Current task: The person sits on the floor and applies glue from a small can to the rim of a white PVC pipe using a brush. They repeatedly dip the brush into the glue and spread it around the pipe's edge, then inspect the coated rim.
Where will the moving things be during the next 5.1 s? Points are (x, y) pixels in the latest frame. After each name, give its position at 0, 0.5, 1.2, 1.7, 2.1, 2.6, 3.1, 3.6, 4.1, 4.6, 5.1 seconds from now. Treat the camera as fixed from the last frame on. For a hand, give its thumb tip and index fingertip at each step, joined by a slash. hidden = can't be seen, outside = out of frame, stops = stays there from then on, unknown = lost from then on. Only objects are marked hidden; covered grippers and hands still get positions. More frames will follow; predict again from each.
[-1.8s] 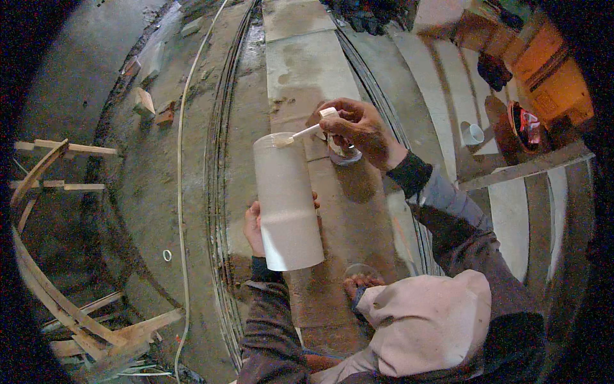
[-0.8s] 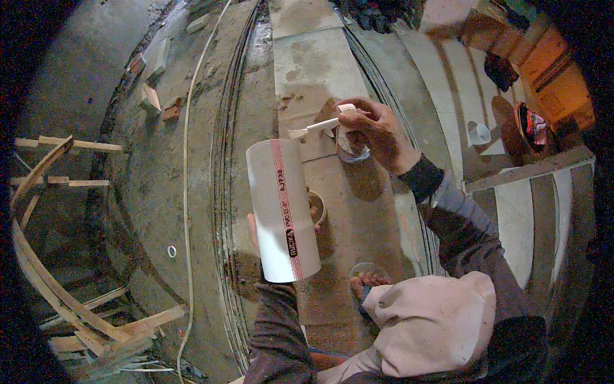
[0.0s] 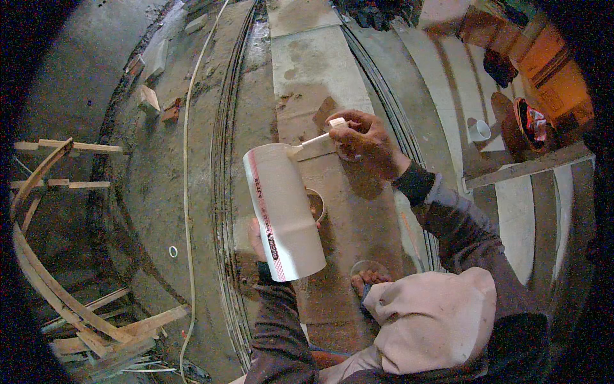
white PVC pipe with flared end: (285, 212) (285, 216) (269, 222) (273, 221) (274, 220) (295, 206) (314, 189) (307, 189) (298, 194) (286, 201) (285, 200)
white cap with glue brush: (324, 134) (316, 138) (371, 112) (349, 133) (367, 166) (362, 124) (379, 110) (343, 119) (334, 120) stops
left hand: (246, 220)/(286, 194) (246, 223)/(279, 197) (234, 228)/(275, 201) (237, 228)/(272, 207) (228, 233)/(269, 208) (259, 215)/(280, 201) (286, 193)/(295, 186) (280, 194)/(286, 183) (265, 201)/(276, 187) (244, 202)/(292, 184) (249, 202)/(287, 186)
right hand: (329, 130)/(324, 124) (321, 140)/(317, 130) (368, 118)/(367, 99) (355, 153)/(345, 133) (369, 174)/(367, 160) (360, 133)/(355, 112) (386, 105)/(382, 101) (346, 112)/(345, 108) (340, 113)/(335, 106) (334, 117)/(332, 111) (332, 118)/(330, 108)

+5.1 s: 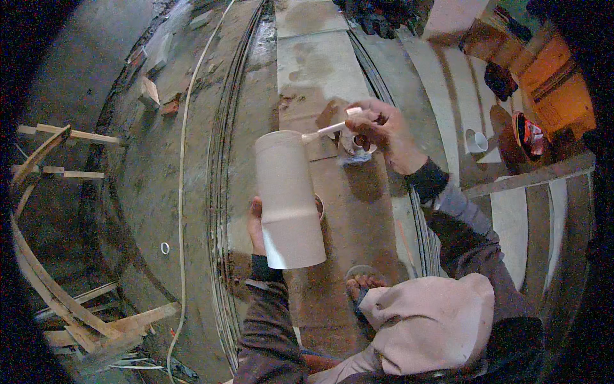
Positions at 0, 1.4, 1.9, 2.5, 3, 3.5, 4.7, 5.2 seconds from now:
white PVC pipe with flared end: (289, 200) (287, 218) (286, 219) (281, 211) (257, 204) (267, 216) (264, 218) (256, 227)
white cap with glue brush: (342, 124) (327, 123) (301, 122) (297, 123) (314, 118) (286, 117) (312, 123) (335, 116)
left hand: (252, 199)/(291, 186) (280, 218)/(282, 199) (293, 237)/(289, 196) (277, 242)/(270, 187) (259, 221)/(250, 179) (264, 222)/(261, 195) (231, 204)/(265, 191) (224, 182)/(261, 160)
right hand: (343, 120)/(341, 110) (334, 136)/(323, 111) (303, 115)/(294, 101) (296, 128)/(287, 116) (314, 120)/(307, 112) (285, 122)/(281, 104) (318, 128)/(308, 110) (341, 117)/(338, 102)

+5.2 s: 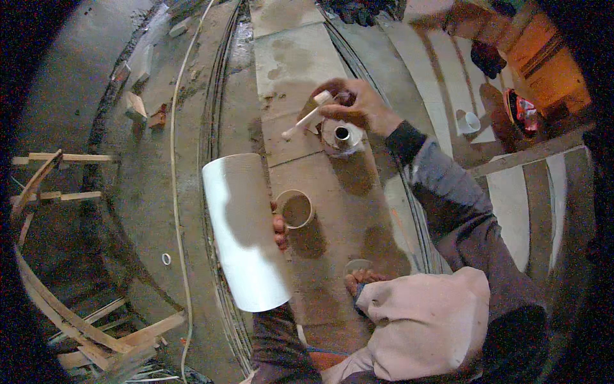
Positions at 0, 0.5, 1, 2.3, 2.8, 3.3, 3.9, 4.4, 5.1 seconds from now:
white PVC pipe with flared end: (245, 232) (245, 248) (283, 229) (292, 194) (279, 209) (275, 212) (276, 209) stops
white cap with glue brush: (313, 111) (342, 128) (343, 122) stops
left hand: (208, 191)/(243, 165) (215, 232)/(252, 213) (245, 236)/(264, 218) (331, 179)/(272, 173) (336, 212)/(283, 210) (331, 202)/(294, 196) (323, 203)/(293, 198) stops
right hand: (318, 111)/(315, 96) (347, 136)/(332, 120) (336, 151)/(318, 109) (308, 206)/(266, 176) (305, 204)/(260, 182) (301, 205)/(249, 186) (298, 199)/(254, 179) (299, 200)/(262, 173) (299, 206)/(260, 179)

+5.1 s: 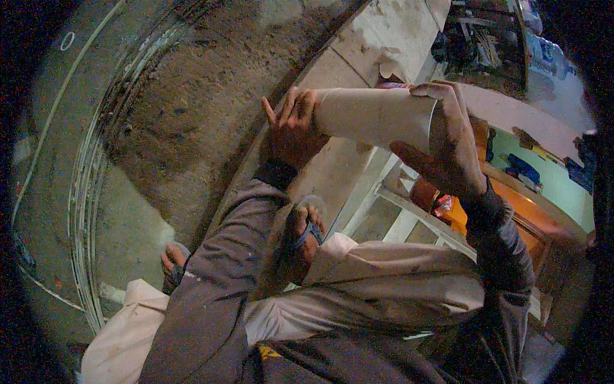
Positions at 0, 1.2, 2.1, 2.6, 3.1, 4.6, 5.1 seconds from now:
white PVC pipe with flared end: (376, 117) (376, 116) (380, 112) (414, 111) (408, 110) (492, 81) (520, 107)
short white PVC pipe piece: (311, 111) (313, 110) (317, 107) hidden hidden (522, 59) (565, 114)
left hand: (332, 124)/(314, 93) (335, 123)/(316, 92) (331, 136)/(312, 93) (307, 128)/(296, 93) (321, 125)/(309, 91) (504, 109)/(520, 90) (540, 174)/(570, 173)
right hand: (401, 142)/(419, 91) (396, 139)/(414, 87) (385, 137)/(409, 82) (398, 139)/(438, 68) (394, 132)/(434, 71) (492, 96)/(475, 63) (501, 102)/(486, 62)

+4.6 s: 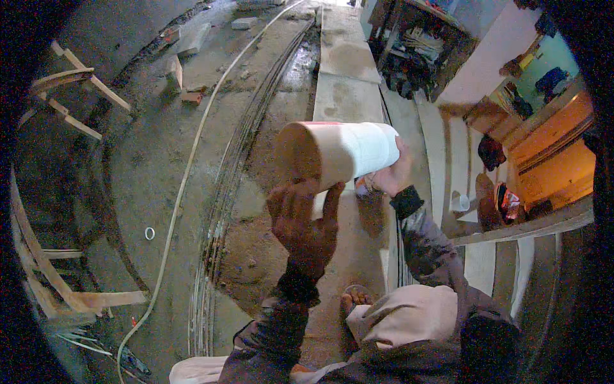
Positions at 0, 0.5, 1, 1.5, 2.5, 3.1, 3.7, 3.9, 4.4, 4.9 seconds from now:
white PVC pipe with flared end: (359, 150) (371, 153) (364, 148) (387, 133) (258, 179) (315, 99) (240, 33) outside (173, 14) (211, 82)
short white PVC pipe piece: (309, 156) (328, 150) (305, 132) (257, 145) (106, 188) (167, 173) (107, 125) (90, 125) (176, 181) (228, 172)
left hand: (337, 187)/(316, 180) (362, 207)/(359, 188) (353, 198)/(331, 192) (235, 205)/(209, 174) (82, 239)/(92, 165) (224, 218)/(124, 125) (146, 152)/(77, 95) (96, 115)/(84, 96) (115, 199)/(172, 142) (174, 164)/(205, 152)
right hand: (400, 136)/(372, 128) (400, 137)/(365, 127) (401, 132)/(367, 121) (460, 157)/(429, 94) (310, 209)/(341, 98) (382, 76)/(356, 44) outside unknown

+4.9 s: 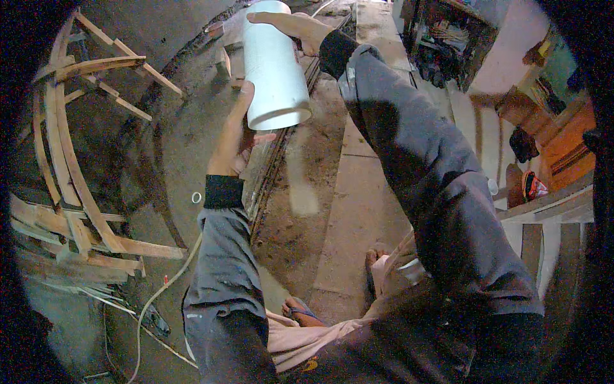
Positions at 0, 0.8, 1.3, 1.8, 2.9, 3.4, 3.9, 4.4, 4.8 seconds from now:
white PVC pipe with flared end: (270, 50) (276, 71) (266, 53) (246, 41) outside (195, 41) (156, 46) outside outside
short white PVC pipe piece: (278, 107) (278, 108) (277, 116) (270, 114) (203, 76) (134, 46) (175, 35) (115, 50) (156, 36)
left hand: (247, 86)/(263, 95) (242, 83)/(268, 93) (260, 92)/(269, 101) (282, 104)/(266, 93) (216, 81)/(188, 52) (176, 67)/(134, 43) (181, 99)/(152, 70) (155, 62)/(111, 43) (150, 41)/(121, 39)
right hand: (250, 18)/(256, 30) (263, 45)/(262, 53) (245, 27)/(270, 21) (219, 27)/(232, 21) outside (177, 81)/outside unknown

